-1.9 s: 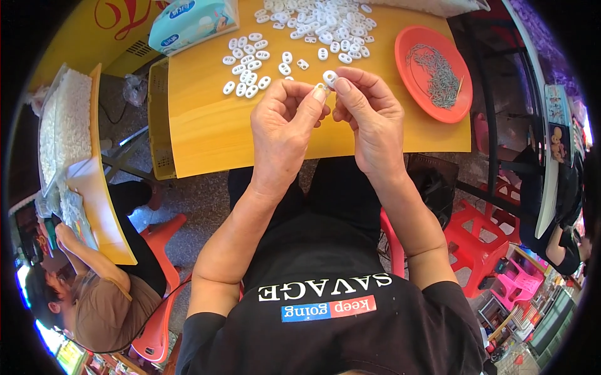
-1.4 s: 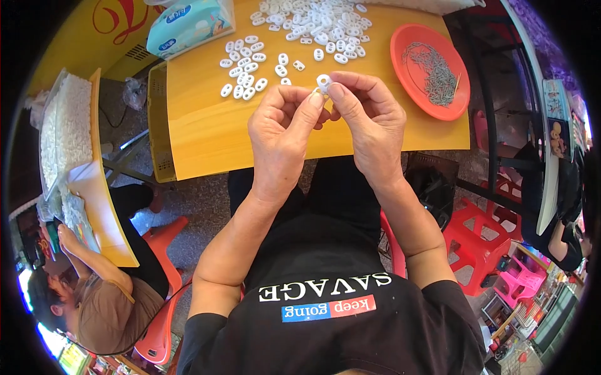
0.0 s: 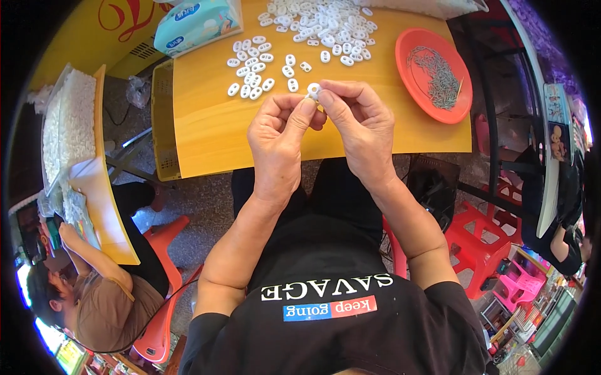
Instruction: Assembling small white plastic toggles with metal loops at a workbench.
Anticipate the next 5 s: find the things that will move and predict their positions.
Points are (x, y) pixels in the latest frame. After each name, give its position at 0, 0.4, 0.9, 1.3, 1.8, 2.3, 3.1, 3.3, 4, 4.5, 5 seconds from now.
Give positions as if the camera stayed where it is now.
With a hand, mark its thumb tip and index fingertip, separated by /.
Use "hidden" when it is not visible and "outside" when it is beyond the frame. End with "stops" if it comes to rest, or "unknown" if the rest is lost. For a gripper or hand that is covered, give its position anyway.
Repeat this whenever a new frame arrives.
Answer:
right hand: (327, 96)/(325, 85) (326, 94)/(325, 85) (327, 97)/(324, 84) (320, 100)/(319, 90) (327, 97)/(325, 87) (316, 102)/(317, 92) (331, 91)/(329, 80) (330, 93)/(328, 84) (321, 101)/(320, 92) stops

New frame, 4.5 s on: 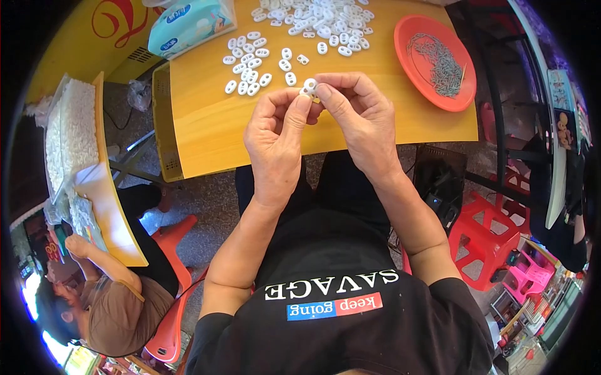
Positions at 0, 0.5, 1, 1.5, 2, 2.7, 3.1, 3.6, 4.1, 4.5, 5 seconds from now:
white oval toggle shell: (311, 85) (308, 88) (304, 93) (293, 110) (154, 97) hidden hidden hidden hidden hidden hidden
small white toggle insert: (302, 59) (302, 59) (302, 59) (302, 59) (302, 59) (308, 67) (311, 71) (320, 91) (349, 94) (355, 108) (354, 109)
left hand: (303, 99)/(305, 92) (305, 102)/(306, 100) (299, 106)/(296, 98) (296, 114)/(308, 101) (164, 94)/(155, 84) (292, 110)/(289, 88) (300, 103)/(301, 87) (313, 101)/(314, 85) (339, 101)/(342, 95) (346, 114)/(347, 107) (345, 115)/(347, 109)
right hand: (323, 90)/(319, 82) (320, 94)/(318, 83) (318, 95)/(314, 86) (309, 109)/(306, 72) (315, 103)/(306, 89) (309, 63)/(312, 58) (316, 71)/(315, 61) (329, 84)/(317, 82) (357, 100)/(359, 95) (420, 59)/(421, 56) (410, 58)/(415, 55)

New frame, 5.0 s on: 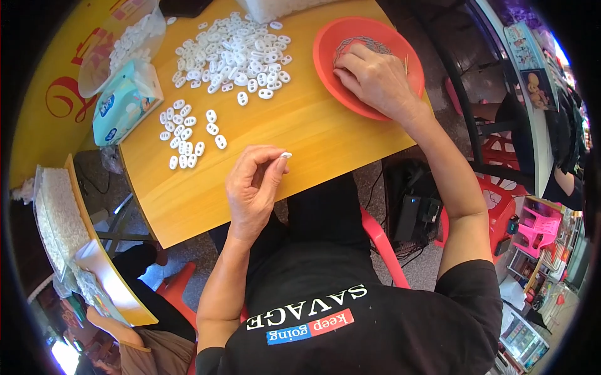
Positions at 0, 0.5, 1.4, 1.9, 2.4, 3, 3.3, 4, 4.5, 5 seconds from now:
small white toggle insert: (286, 155) (280, 152) (265, 151) (254, 158) (253, 159) (252, 160) (252, 160) (247, 153) (241, 156) (244, 163)
small metal wire loop: hidden hidden (281, 134) (270, 142) (271, 140) (268, 146) (268, 148) (257, 145) (255, 148) (256, 157)
left hand: (282, 161)/(282, 154) (276, 158)/(278, 150) (265, 151)/(269, 144) (259, 157)/(261, 150) unknown
right hand: (342, 71)/(347, 66) (345, 65)/(350, 63) (290, 124)/(285, 127) (278, 133)/(274, 136) (277, 133)/(277, 137) (275, 143)/(276, 143) (273, 143)/(274, 141) (264, 141)/(266, 143) (267, 142)/(262, 134) (262, 156)/(264, 155)

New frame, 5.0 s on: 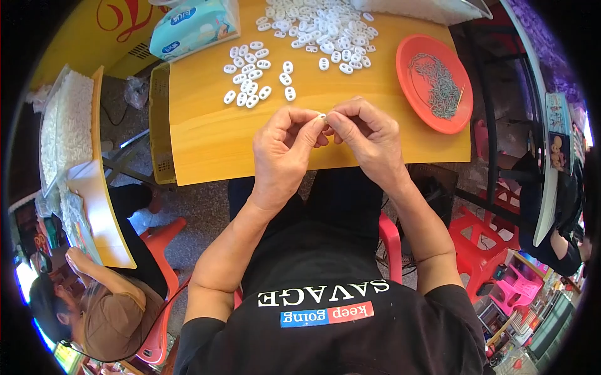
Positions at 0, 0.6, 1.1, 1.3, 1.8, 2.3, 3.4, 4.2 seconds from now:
small white toggle insert: (322, 116) (297, 111) (295, 112) (293, 110) (290, 105) (296, 103) (303, 104) (307, 105)
white oval toggle shell: (324, 64) (324, 64) (314, 76) (314, 84) (320, 89) (322, 93) (317, 95) (313, 101)
small metal wire loop: (326, 118) (304, 111) (302, 110) (300, 108) (297, 103) (304, 101) (310, 104) hidden
left hand: (322, 121)/(321, 120) (296, 117)/(297, 115) (293, 117)/(294, 114) unknown
right hand: (331, 119)/(332, 119) (320, 91)/(322, 89) (321, 81)/(326, 77) (319, 91)/(322, 86) (321, 91)/(323, 82) (336, 92)/(325, 85) (329, 98)/(325, 88) (323, 106)/(319, 95)

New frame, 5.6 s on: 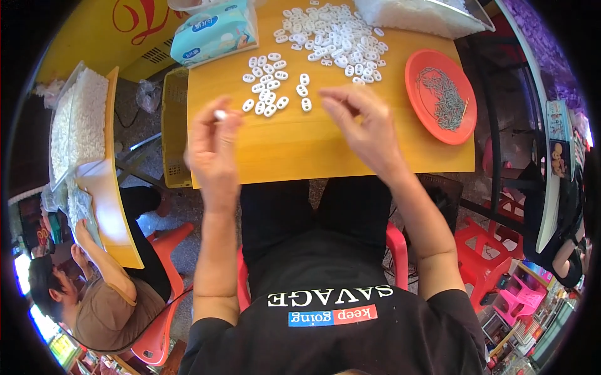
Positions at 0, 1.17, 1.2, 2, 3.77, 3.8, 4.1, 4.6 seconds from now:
small white toggle insert: (326, 62) (328, 101) (329, 103) (349, 120) (357, 113) (357, 113) (354, 117) (353, 118)
left hand: (230, 116)/(228, 102) (308, 112)/(312, 100) (314, 112)/(317, 99) (338, 124)/(341, 116) unknown
right hand: (327, 103)/(325, 95) (336, 96)/(332, 103) (338, 98)/(332, 105) (361, 125)/(362, 120) (378, 108)/(373, 110) (375, 110)/(371, 111) (369, 111)/(364, 111) (366, 113)/(365, 111)

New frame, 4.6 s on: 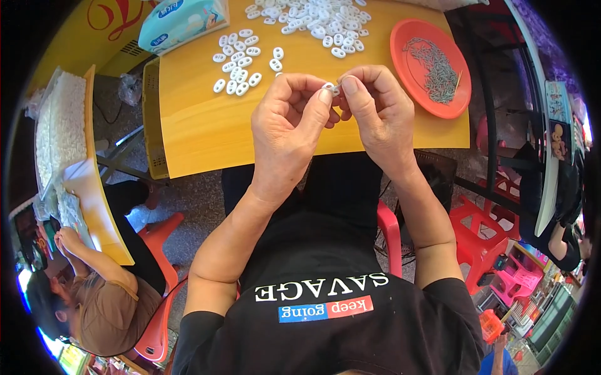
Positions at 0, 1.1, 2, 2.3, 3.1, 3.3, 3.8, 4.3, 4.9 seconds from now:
small white toggle insert: (329, 88) (320, 86) (315, 91) (313, 93) (304, 109) (309, 108) (301, 97) (300, 93) (306, 90)
white oval toggle shell: (338, 53) (338, 53) (338, 53) (338, 53) (338, 53) (338, 53) (340, 52) (329, 71) (322, 81)
small metal wire loop: (337, 87) (326, 88) (317, 89) (318, 95) (308, 111) (308, 106) (308, 96) (307, 92) (313, 89)
right hand: (346, 83)/(345, 82) (338, 86)/(334, 81) (329, 87)/(326, 79) (324, 95)/(328, 92) (318, 110)/(322, 108) (318, 109)/(321, 110) (344, 58)/(347, 49) (336, 68)/(331, 64) (332, 77)/(325, 73)

